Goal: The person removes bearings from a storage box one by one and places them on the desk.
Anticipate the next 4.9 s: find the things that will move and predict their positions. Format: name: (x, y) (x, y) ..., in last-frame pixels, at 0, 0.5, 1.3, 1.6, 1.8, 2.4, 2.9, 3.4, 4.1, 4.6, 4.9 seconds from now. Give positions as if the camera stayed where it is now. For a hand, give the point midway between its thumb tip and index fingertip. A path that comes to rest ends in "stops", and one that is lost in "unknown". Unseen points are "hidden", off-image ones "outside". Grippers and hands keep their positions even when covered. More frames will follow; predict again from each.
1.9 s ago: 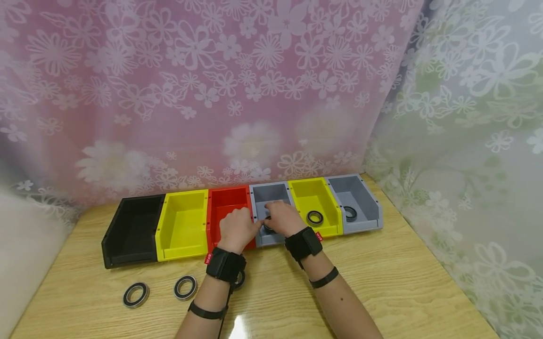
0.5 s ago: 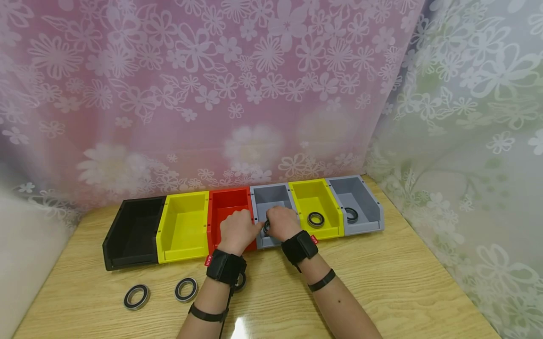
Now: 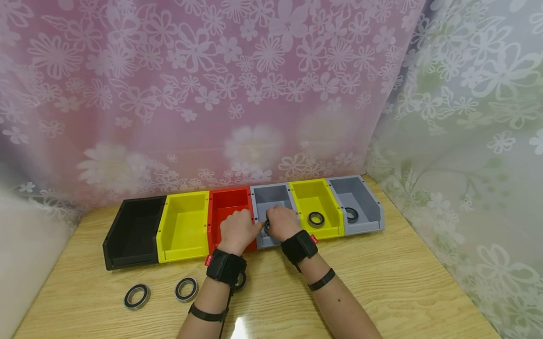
black and silver ball bearing: (270, 227) (268, 223) (272, 213) (273, 211) (272, 211) (272, 222) (276, 243) (278, 267) (276, 270) stops
right hand: (273, 226) (271, 226) (273, 214) (272, 212) (270, 212) (268, 223) (274, 245) (278, 270) stops

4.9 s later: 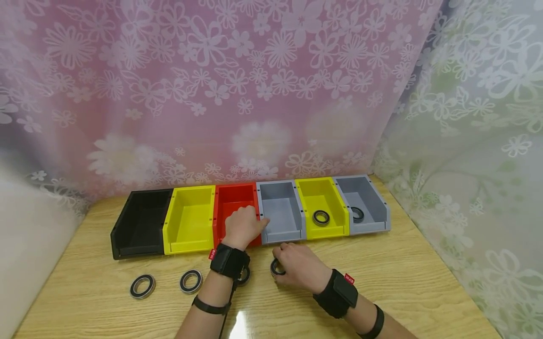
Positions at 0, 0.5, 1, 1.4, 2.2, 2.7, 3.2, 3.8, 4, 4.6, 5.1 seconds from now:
left hand: (266, 224) (266, 224) (266, 224) (266, 224) (266, 225) (268, 219) (295, 200) (311, 214) stops
right hand: (281, 269) (281, 269) (282, 262) (280, 248) (296, 206) (315, 191) (323, 186) (324, 184) (323, 186) (320, 191) (316, 201)

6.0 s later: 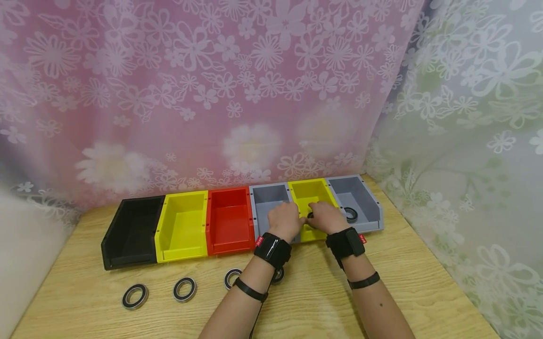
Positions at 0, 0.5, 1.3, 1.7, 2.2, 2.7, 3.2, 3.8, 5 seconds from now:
black and silver ball bearing: (312, 218) (311, 218) (310, 217) (308, 217) (310, 206) (312, 200) (314, 201) (324, 225) (318, 261)
right hand: (311, 216) (314, 224) (312, 223) (311, 222) (311, 208) (311, 201) (312, 202) (322, 225) (319, 264)

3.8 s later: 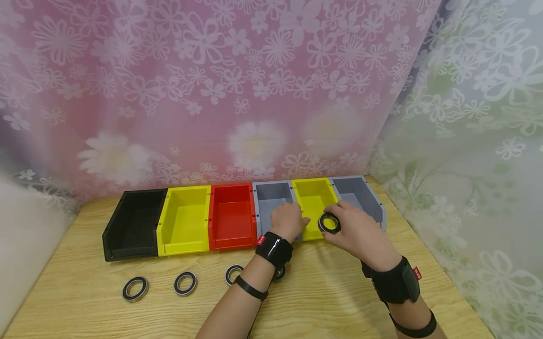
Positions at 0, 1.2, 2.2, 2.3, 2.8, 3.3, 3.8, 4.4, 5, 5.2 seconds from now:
black and silver ball bearing: (329, 224) (321, 260) (319, 264) stops
right hand: (327, 224) (322, 263) (321, 267) (322, 266) (322, 268) (319, 264) (318, 234) (319, 212) (334, 202) (343, 198)

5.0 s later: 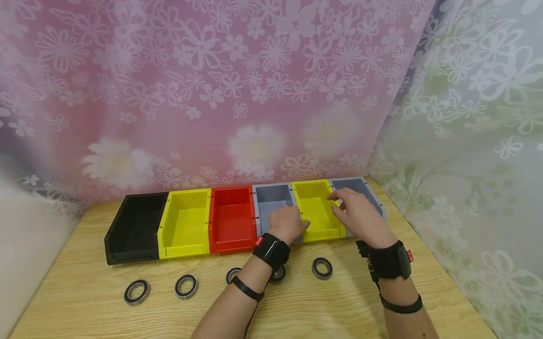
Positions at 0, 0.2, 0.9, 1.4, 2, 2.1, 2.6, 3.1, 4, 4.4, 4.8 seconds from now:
left hand: (306, 226) (307, 224) (341, 202) (349, 212) (349, 217) stops
right hand: (333, 203) (342, 200) (358, 196) (360, 195) (358, 193) (356, 193) (351, 199) (351, 205) (351, 213) stops

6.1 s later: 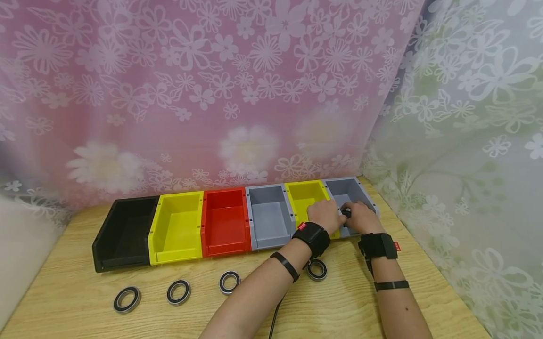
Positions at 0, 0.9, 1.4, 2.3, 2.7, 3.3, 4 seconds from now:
black and silver ball bearing: (347, 213) (347, 212) (348, 211) (354, 200) (356, 197) (369, 199) (370, 244)
right hand: (346, 215) (346, 214) (345, 213) (352, 201) (353, 196) (363, 197) (367, 244)

